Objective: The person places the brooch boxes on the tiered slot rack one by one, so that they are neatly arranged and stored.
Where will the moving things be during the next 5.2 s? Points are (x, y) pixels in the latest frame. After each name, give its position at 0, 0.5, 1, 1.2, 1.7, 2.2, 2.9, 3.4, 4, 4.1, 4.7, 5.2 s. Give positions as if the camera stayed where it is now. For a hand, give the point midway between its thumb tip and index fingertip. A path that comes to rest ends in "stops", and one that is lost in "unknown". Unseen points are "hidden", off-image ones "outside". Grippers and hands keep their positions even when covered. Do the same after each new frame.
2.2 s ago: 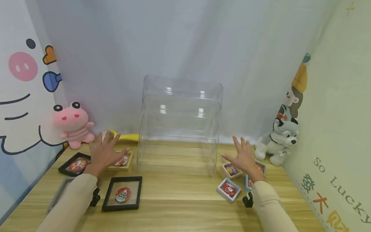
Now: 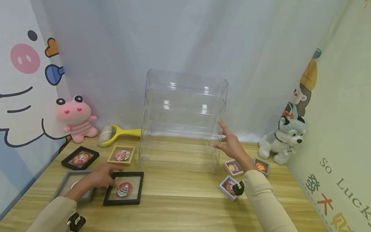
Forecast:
large black box with Christmas tree brooch: (124, 189) (124, 188) (124, 185) (127, 182) (134, 170) (150, 149) (172, 112) (184, 99) (192, 94) (193, 94) (199, 99) (205, 101)
left hand: (122, 173) (120, 174) (119, 170) (122, 167) (131, 155) (144, 136) (165, 102) (177, 91) (185, 87) (186, 87) (194, 91) (198, 92)

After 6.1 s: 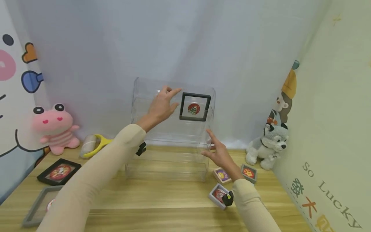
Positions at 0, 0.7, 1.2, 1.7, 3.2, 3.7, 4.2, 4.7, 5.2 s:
large gray box with red flower brooch: (54, 206) (54, 206) (54, 206) (54, 206) (56, 203) (54, 204) (53, 193) (70, 171) (95, 147)
left hand: (179, 97) (129, 112) (98, 134) (75, 155) (53, 190) (49, 192) (47, 181) (65, 156) (90, 136)

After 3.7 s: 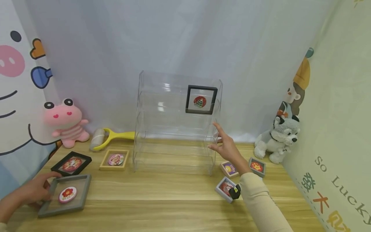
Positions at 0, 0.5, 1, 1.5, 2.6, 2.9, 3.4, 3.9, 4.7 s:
large gray box with red flower brooch: (67, 195) (66, 185) (80, 165) (102, 141) (155, 98) (162, 90) (165, 87) (165, 93) (163, 96)
left hand: (62, 183) (60, 173) (76, 150) (97, 131) (148, 89) (154, 82) (158, 80) (159, 85) (157, 87)

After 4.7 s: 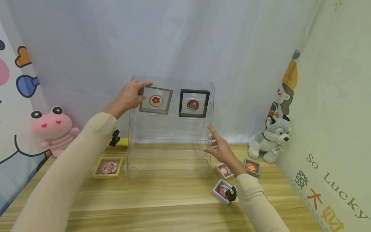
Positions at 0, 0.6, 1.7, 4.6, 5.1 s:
left hand: (149, 92) (148, 93) (112, 107) unknown

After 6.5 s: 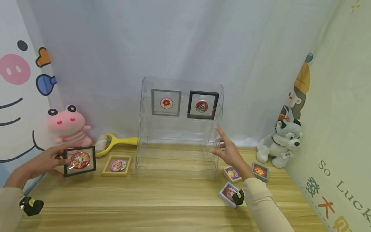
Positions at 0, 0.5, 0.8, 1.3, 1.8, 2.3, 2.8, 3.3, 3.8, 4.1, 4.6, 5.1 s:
small black box with red-orange brooch: (80, 160) (91, 147) (101, 137) (130, 120) (152, 113) (161, 115) (164, 118) (165, 123) stops
left hand: (81, 151) (93, 136) (101, 129) (127, 113) (149, 107) (158, 108) (162, 112) (162, 117) (161, 117) (159, 118) (158, 118) (154, 115)

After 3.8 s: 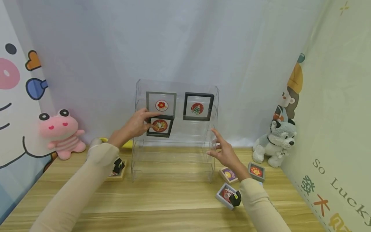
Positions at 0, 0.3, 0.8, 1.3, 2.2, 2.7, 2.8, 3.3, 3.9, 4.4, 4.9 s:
left hand: (156, 119) (155, 120) (153, 120) (150, 118) (121, 137) (111, 155) (110, 156) (110, 161) (110, 162) (107, 163) (106, 158)

